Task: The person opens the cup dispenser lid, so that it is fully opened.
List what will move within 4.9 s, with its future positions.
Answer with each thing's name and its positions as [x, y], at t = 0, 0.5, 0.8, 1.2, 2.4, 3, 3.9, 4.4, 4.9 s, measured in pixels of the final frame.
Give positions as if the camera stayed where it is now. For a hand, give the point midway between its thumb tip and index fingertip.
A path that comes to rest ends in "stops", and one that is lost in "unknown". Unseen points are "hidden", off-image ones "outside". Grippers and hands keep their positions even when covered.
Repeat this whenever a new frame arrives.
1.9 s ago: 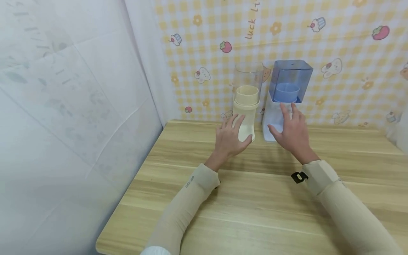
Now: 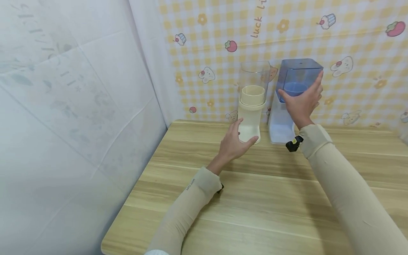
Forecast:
transparent blue square dispenser lid: [299, 80] [299, 80] [300, 80] [300, 82] [305, 90] [297, 100] [285, 126] [284, 134] [286, 134]
pale blue cup dispenser base: [285, 113] [285, 113] [285, 114] [285, 116] [287, 125] [282, 138] [275, 164] [272, 172] [272, 171]
left hand: [249, 126] [249, 127] [248, 128] [247, 128] [246, 131] [244, 131] [249, 138] [256, 147] [259, 149]
right hand: [300, 78] [300, 78] [301, 78] [304, 78] [314, 88] [309, 101] [306, 129] [304, 139] [300, 139]

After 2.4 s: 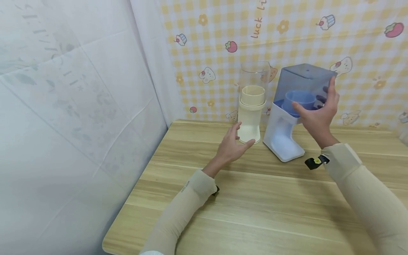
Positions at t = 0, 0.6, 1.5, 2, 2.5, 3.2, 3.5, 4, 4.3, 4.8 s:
transparent blue square dispenser lid: [304, 91] [297, 100] [285, 126] [283, 134] stops
pale blue cup dispenser base: [287, 125] [282, 138] [274, 164] [271, 171] stops
left hand: [247, 130] [244, 131] [249, 138] [256, 147] [259, 149] [262, 151] stops
right hand: [313, 88] [308, 101] [305, 128] [303, 138] [299, 138] [299, 134] [303, 129] [301, 128] stops

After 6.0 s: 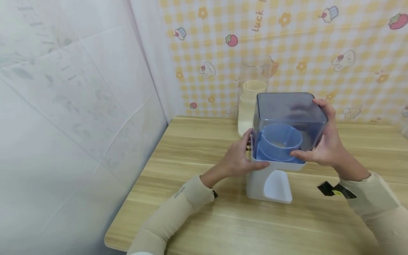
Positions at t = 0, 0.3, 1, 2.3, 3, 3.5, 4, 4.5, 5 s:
transparent blue square dispenser lid: [289, 126] [290, 126] [291, 127] [291, 126] [292, 126] [292, 126] [293, 125] [307, 120] [319, 119]
right hand: [302, 129] [303, 129] [305, 125] [302, 122] [304, 123] [306, 125] [307, 124] [323, 120] [341, 122]

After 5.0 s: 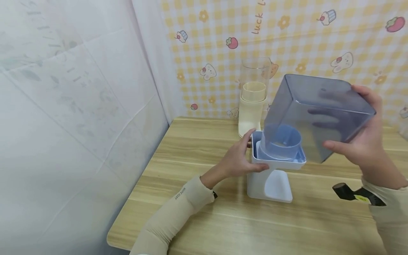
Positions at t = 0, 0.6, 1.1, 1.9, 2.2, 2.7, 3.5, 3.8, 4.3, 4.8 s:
transparent blue square dispenser lid: [316, 117] [325, 122] [340, 132] [331, 154] [328, 156] [318, 165] [313, 173] [312, 174] [312, 175] [310, 176]
pale blue cup dispenser base: [275, 164] [275, 162] [274, 157] [272, 152] [271, 150] [270, 147] [270, 145] [269, 143] stops
left hand: [262, 148] [261, 145] [260, 141] [258, 137] [258, 136] [257, 134] [252, 127] [249, 128] [250, 128] [256, 130]
right hand: [337, 119] [351, 124] [364, 133] [357, 156] [352, 157] [343, 166] [334, 175] [333, 176] [334, 176] [331, 178]

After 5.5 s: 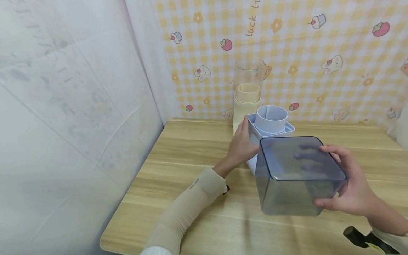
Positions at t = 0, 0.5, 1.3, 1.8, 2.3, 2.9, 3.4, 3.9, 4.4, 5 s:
transparent blue square dispenser lid: [298, 175] [300, 176] [300, 175] [303, 176] [306, 175] [307, 171] [302, 163] [303, 160] [303, 159] [302, 156]
pale blue cup dispenser base: [268, 140] [270, 140] [275, 136] [279, 133] [282, 129] [282, 122] [281, 118] [282, 115] [281, 112] [281, 111]
left hand: [254, 128] [258, 126] [268, 122] [274, 119] [276, 115] [277, 108] [276, 105] [276, 102] [275, 100] [270, 102]
right hand: [316, 177] [319, 178] [319, 176] [321, 176] [323, 175] [324, 171] [321, 164] [321, 159] [321, 158] [317, 155]

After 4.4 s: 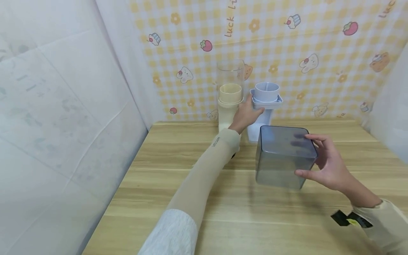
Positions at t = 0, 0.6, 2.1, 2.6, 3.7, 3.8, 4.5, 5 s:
transparent blue square dispenser lid: [284, 157] [284, 154] [277, 147] [272, 146] [270, 140] stops
left hand: [257, 99] [252, 102] [247, 123] [246, 129] [242, 134] [242, 134] [239, 137] [233, 134]
right hand: [301, 155] [298, 152] [290, 143] [283, 141] [283, 135] [283, 135] [283, 134] [286, 124]

